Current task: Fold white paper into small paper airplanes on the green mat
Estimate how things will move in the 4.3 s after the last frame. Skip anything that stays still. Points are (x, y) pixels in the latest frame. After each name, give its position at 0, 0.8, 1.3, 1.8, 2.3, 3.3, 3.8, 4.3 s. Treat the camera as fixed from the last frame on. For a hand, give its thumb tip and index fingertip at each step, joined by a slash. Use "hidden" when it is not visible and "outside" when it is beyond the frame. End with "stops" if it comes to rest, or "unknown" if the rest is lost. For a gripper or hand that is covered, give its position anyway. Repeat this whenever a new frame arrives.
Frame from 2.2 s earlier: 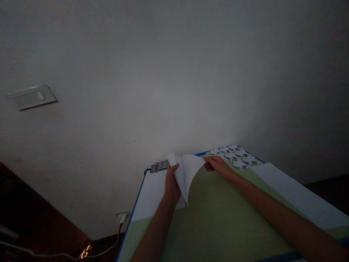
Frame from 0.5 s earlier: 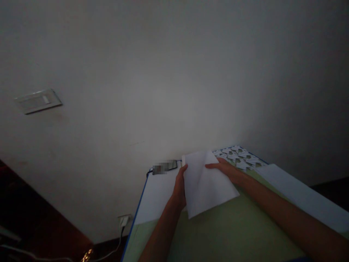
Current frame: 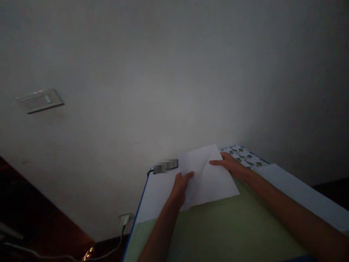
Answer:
white paper sheet with diagonal crease: (206, 173) (205, 173) (206, 167) (202, 165) (196, 162) (202, 162) (204, 167) (201, 164)
left hand: (194, 172)/(194, 171) (190, 168)/(190, 170) (190, 166)/(193, 169) unknown
right hand: (209, 162)/(209, 160) (210, 163)/(209, 161) (213, 160)/(212, 157) (213, 160)/(212, 157) (208, 166)/(207, 156) (213, 153)/(213, 150) (210, 155)/(212, 153) (208, 159)/(207, 157)

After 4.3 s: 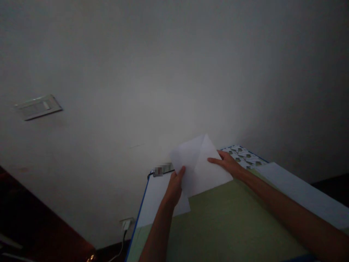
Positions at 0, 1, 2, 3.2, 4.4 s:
white paper sheet with diagonal crease: (201, 165) (191, 168) (200, 188) (196, 177) (193, 134)
left hand: (187, 167)/(189, 168) (194, 168)/(194, 161) (181, 165)/(184, 165) (179, 154)/(183, 159) (172, 122)/(172, 122)
right hand: (208, 160)/(207, 158) (198, 173)/(191, 163) (196, 176)/(196, 152) (195, 154)/(201, 128) (193, 117)/(198, 120)

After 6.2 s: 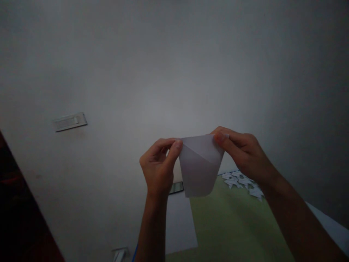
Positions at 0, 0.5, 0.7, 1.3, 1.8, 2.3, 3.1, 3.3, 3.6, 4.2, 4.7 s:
white paper sheet with diagonal crease: (200, 164) (203, 168) (203, 174) (203, 185) (208, 170) (211, 153) (204, 165) (206, 164) (211, 169) (218, 177) (217, 177)
left hand: (181, 143)/(180, 143) (180, 142)/(178, 142) (178, 141)/(177, 142) (175, 141)/(172, 142) (181, 138)/(179, 139) (204, 156)/(200, 162) (192, 161)/(190, 163) (195, 154)/(191, 159) (203, 153)/(203, 156) (199, 148)/(201, 147) (193, 145)/(196, 145)
right hand: (215, 135)/(212, 151) (215, 131)/(208, 131) (220, 127)/(205, 129) (210, 138)/(217, 152) (215, 130)/(221, 145) (235, 121)/(233, 126) (214, 153)/(214, 155) (211, 152)/(207, 144) (198, 152)/(193, 149) (202, 146)/(198, 143) (201, 148)/(195, 140)

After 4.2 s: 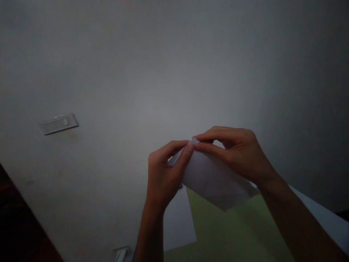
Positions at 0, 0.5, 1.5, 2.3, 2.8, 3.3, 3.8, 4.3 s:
white paper sheet with diagonal crease: (214, 177) (212, 177) (201, 169) (201, 168) (201, 167) (201, 167) (200, 159) (196, 154)
left hand: (194, 148)/(196, 146) (188, 145)/(190, 145) (170, 139)/(169, 143) (165, 139)/(167, 143) (167, 139)/(167, 143) (168, 140)/(167, 143) (169, 141)/(163, 139) (157, 138)/(163, 138)
right hand: (196, 146)/(193, 142) (196, 148)/(190, 140) (199, 153)/(189, 144) (199, 152)/(194, 147) (200, 150)/(194, 146) (199, 151)/(198, 150) (204, 142)/(204, 140) (203, 138)/(205, 136)

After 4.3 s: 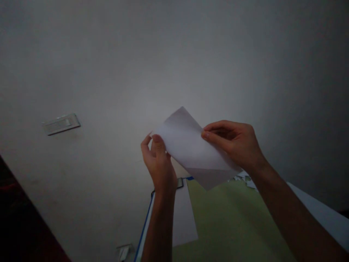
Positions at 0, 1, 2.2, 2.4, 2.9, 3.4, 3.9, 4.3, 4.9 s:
white paper sheet with diagonal crease: (195, 149) (188, 147) (188, 139) (192, 142) (190, 159) (184, 163) (186, 165) (180, 165) (182, 161)
left hand: (158, 135)/(163, 136) (160, 136)/(171, 152) (171, 137)/(176, 151) (167, 136)/(172, 149) (155, 136)/(163, 153) (153, 135)/(152, 150) (146, 136)/(151, 148) (144, 140)/(148, 147) (145, 133)/(148, 142)
right hand: (201, 135)/(203, 133) (196, 134)/(199, 133) (201, 126)/(204, 125) (200, 129)/(204, 128) (194, 143)/(195, 142) (193, 147)/(193, 146) (192, 146)/(192, 145) (189, 149)/(187, 150) (190, 145)/(189, 145)

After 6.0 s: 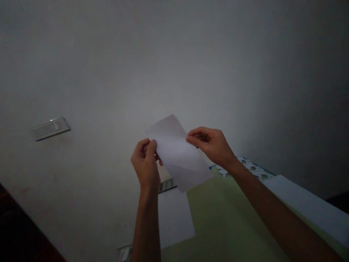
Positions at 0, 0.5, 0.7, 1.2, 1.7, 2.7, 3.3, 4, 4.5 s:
white paper sheet with diagonal crease: (179, 153) (190, 164) (189, 161) (192, 169) (191, 176) (192, 177) (204, 150) (213, 148) (207, 151)
left hand: (155, 140)/(155, 144) (172, 144)/(171, 148) (171, 142)/(170, 146) (177, 144)/(176, 146) (184, 147)/(184, 148) (184, 148)/(184, 151) (184, 157)/(183, 163) (170, 152)/(170, 154) (178, 155)/(177, 155)
right hand: (185, 140)/(186, 139) (189, 135)/(191, 136) (189, 136)/(191, 138) (187, 143)/(185, 141) (187, 147)/(186, 148) (184, 144)/(185, 147) (212, 122)/(210, 124) (224, 120)/(224, 120) (215, 124)/(216, 125)

